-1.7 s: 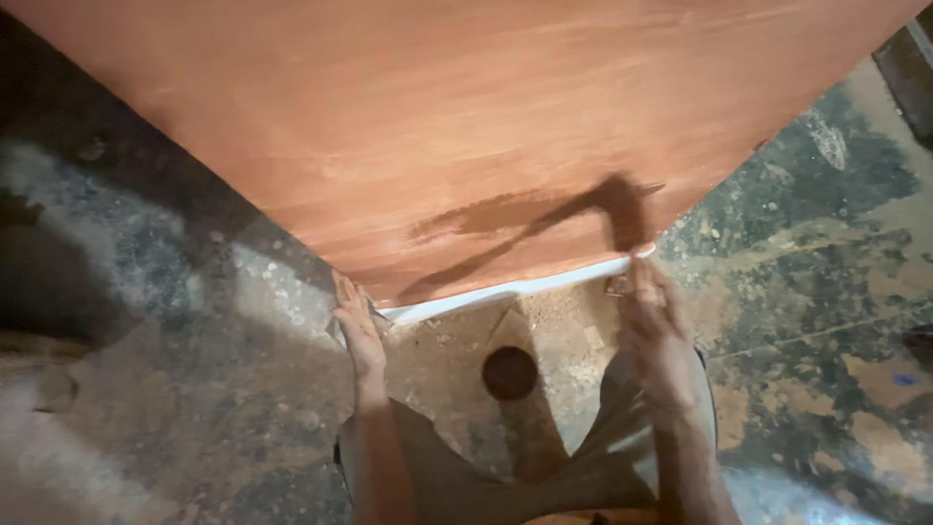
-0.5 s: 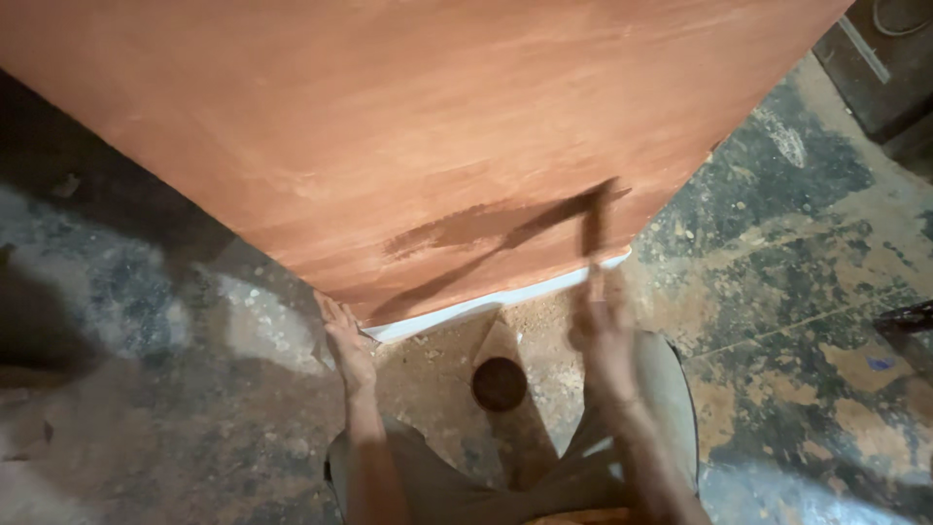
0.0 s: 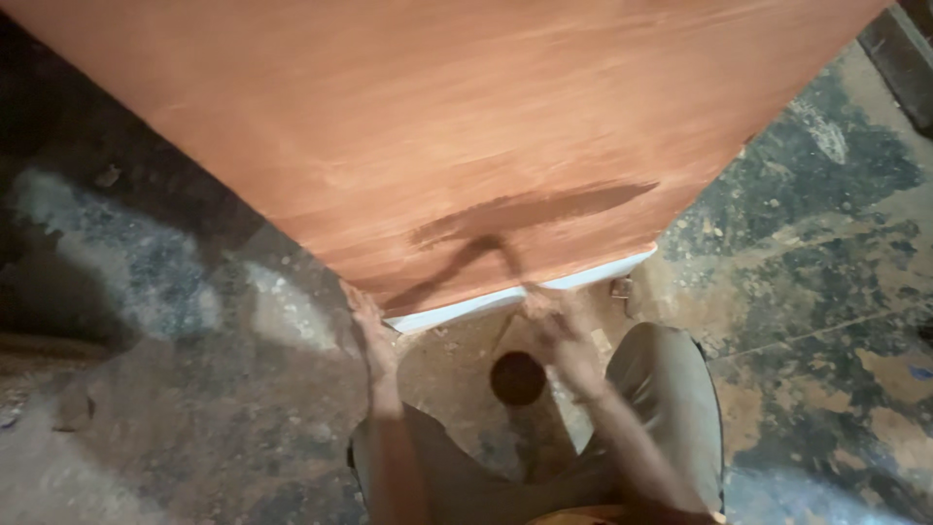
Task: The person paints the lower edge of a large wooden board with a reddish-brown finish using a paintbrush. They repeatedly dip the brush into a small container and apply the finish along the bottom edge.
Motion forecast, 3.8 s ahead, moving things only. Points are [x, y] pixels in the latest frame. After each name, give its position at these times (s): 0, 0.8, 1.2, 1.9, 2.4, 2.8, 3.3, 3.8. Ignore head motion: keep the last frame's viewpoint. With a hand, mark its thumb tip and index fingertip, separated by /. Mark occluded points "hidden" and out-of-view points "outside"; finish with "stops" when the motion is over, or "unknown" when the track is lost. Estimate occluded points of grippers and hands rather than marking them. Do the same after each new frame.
wide paintbrush with wooden handle: [518, 274] [481, 315] [479, 248] [442, 292] [426, 344] [444, 270] [478, 319] [510, 291]
left hand: [352, 310]/[342, 282] [361, 317]/[352, 283] [358, 308]/[359, 280] [362, 311]/[363, 285] [354, 324]/[361, 282] [358, 317]/[360, 286] [363, 316]/[352, 289] [356, 316]/[352, 286]
right hand: [549, 324]/[550, 292] [504, 373]/[493, 334] [518, 346]/[514, 292] [483, 351]/[468, 327] [448, 375]/[438, 342] [490, 345]/[486, 290] [499, 355]/[499, 325] [502, 351]/[512, 322]

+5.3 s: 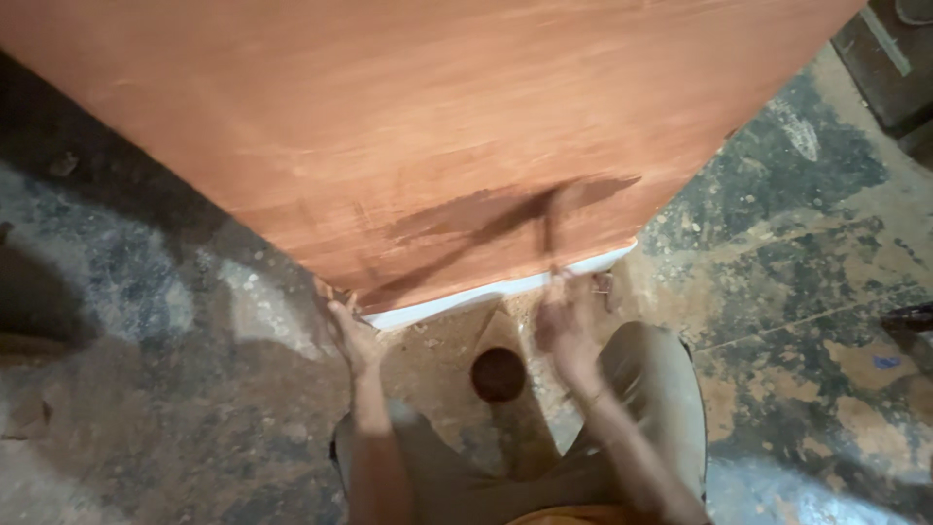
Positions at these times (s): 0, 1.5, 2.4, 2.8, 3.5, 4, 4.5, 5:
wide paintbrush with wooden handle: [553, 248] [525, 360] [493, 379] [489, 364] [497, 376] [562, 271] [493, 293] [633, 257]
left hand: [331, 304]/[318, 278] [455, 333]/[440, 309] [459, 348]/[458, 347] [459, 353]/[458, 344] [463, 357]/[461, 349] [449, 325]/[438, 305] [360, 309]/[326, 298] [362, 314]/[326, 296]
right hand: [551, 299]/[554, 273] [556, 379]/[545, 362] [496, 384]/[505, 386] [492, 371]/[494, 366] [503, 388]/[506, 389] [590, 320]/[581, 298] [514, 344]/[511, 332] [611, 322]/[634, 281]

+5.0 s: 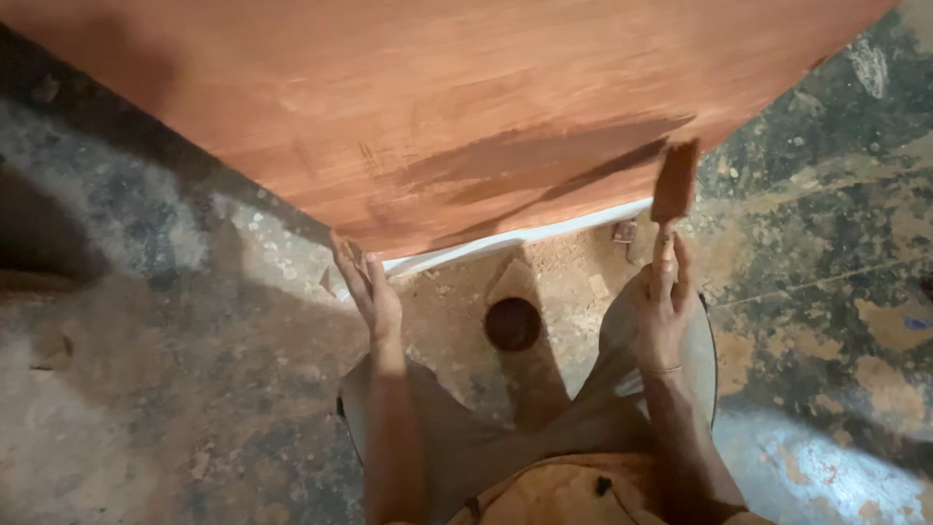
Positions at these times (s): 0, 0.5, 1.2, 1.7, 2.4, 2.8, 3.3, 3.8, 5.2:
wide paintbrush with wooden handle: [669, 209] [458, 247] [434, 269] [641, 223] [701, 213] [447, 262] [618, 194] [501, 216] [420, 210]
left hand: [372, 256]/[334, 235] [363, 258]/[339, 232] [362, 261]/[341, 234] [370, 259]/[341, 235] [368, 259]/[343, 234] [362, 257]/[344, 230] [365, 254]/[340, 232] [362, 254]/[341, 230] [362, 261]/[357, 230]
right hand: [637, 278]/[668, 234] [491, 314]/[479, 270] [467, 323]/[461, 299] [616, 286]/[630, 241] [678, 251]/[699, 231] [489, 315]/[476, 285] [603, 262]/[628, 217] [521, 292]/[524, 249] [458, 292]/[450, 262]

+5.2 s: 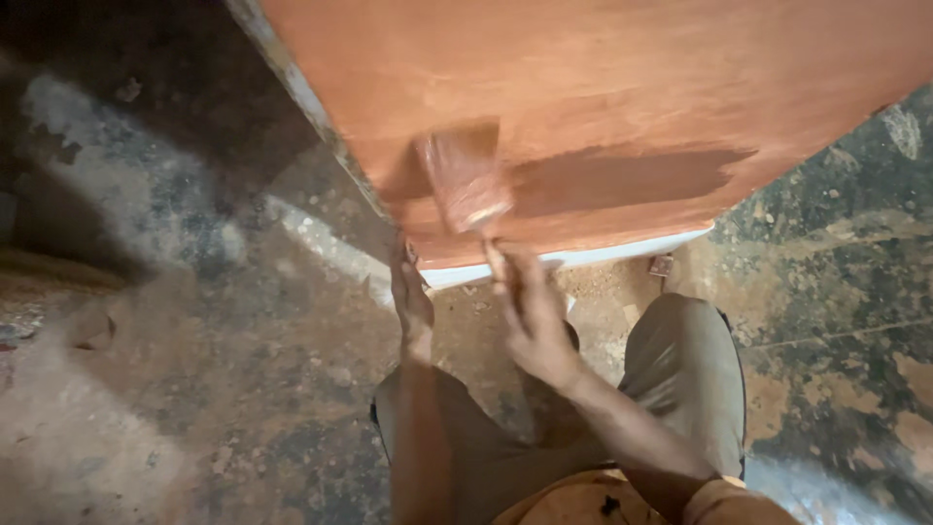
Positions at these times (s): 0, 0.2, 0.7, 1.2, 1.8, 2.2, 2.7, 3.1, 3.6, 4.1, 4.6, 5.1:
wide paintbrush with wooden handle: [477, 209] [461, 291] [475, 180] [530, 283] [586, 239] [809, 169] [685, 241] [652, 238] [705, 249] [597, 258] [586, 245] [749, 227]
left hand: [404, 262]/[400, 234] [404, 263]/[402, 233] [404, 262]/[402, 235] [402, 258]/[401, 231] [409, 245]/[387, 226] [400, 241]/[382, 226] [416, 233]/[369, 227] [414, 238]/[371, 228] [406, 244]/[377, 226] [406, 246]/[383, 225] [400, 242]/[379, 223] [397, 242]/[386, 222]
right hand: [506, 290]/[504, 257] [479, 328]/[482, 296] [512, 288]/[517, 238] [543, 324]/[541, 293] [599, 286]/[603, 254] [771, 249]/[801, 223] [682, 276]/[693, 260] [643, 280]/[668, 250] [679, 274]/[695, 259] [602, 299]/[614, 262] [592, 292]/[602, 260] [720, 254]/[730, 241]

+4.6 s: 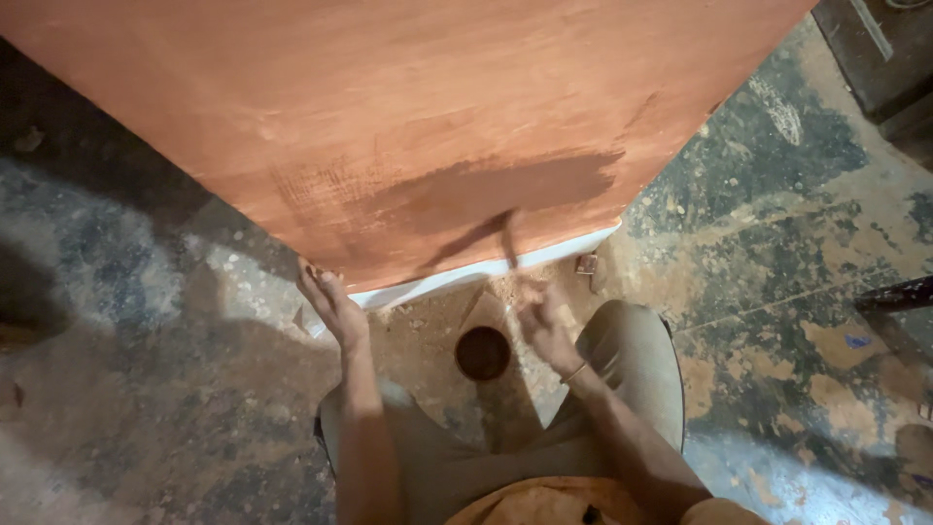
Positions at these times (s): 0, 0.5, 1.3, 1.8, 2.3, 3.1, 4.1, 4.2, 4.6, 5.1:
wide paintbrush with wooden handle: [512, 260] [655, 232] [662, 236] [476, 274] [458, 238] [477, 251] [622, 232] [616, 235] [540, 245] [475, 264]
right hand: [522, 305]/[529, 273] [631, 260]/[640, 246] [635, 263]/[645, 253] [494, 320]/[490, 293] [483, 312]/[477, 284] [502, 309]/[496, 271] [603, 276]/[610, 260] [591, 279]/[598, 258] [560, 295]/[562, 274] [493, 323]/[497, 306]

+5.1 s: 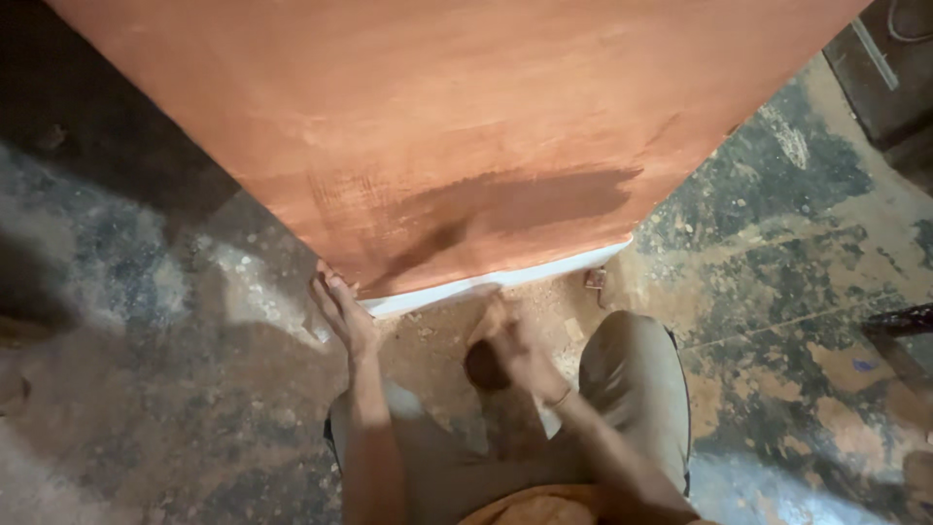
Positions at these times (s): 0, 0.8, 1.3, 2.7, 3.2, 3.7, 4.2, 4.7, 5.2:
wide paintbrush with wooden handle: [485, 274] [415, 298] [622, 234] [636, 243] [577, 254] [659, 232] [604, 282] [735, 188] [643, 267]
left hand: [334, 281]/[322, 265] [336, 276]/[330, 260] [341, 279]/[330, 264] [340, 277]/[322, 260] [374, 272]/[318, 264] [471, 276]/[433, 243] stops
right hand: [502, 333]/[506, 316] [450, 342]/[447, 329] [587, 288]/[605, 262] [624, 296]/[633, 270] [580, 308]/[582, 294] [672, 282]/[678, 256] [621, 307]/[618, 283] [704, 252]/[725, 232] [626, 308]/[627, 297]

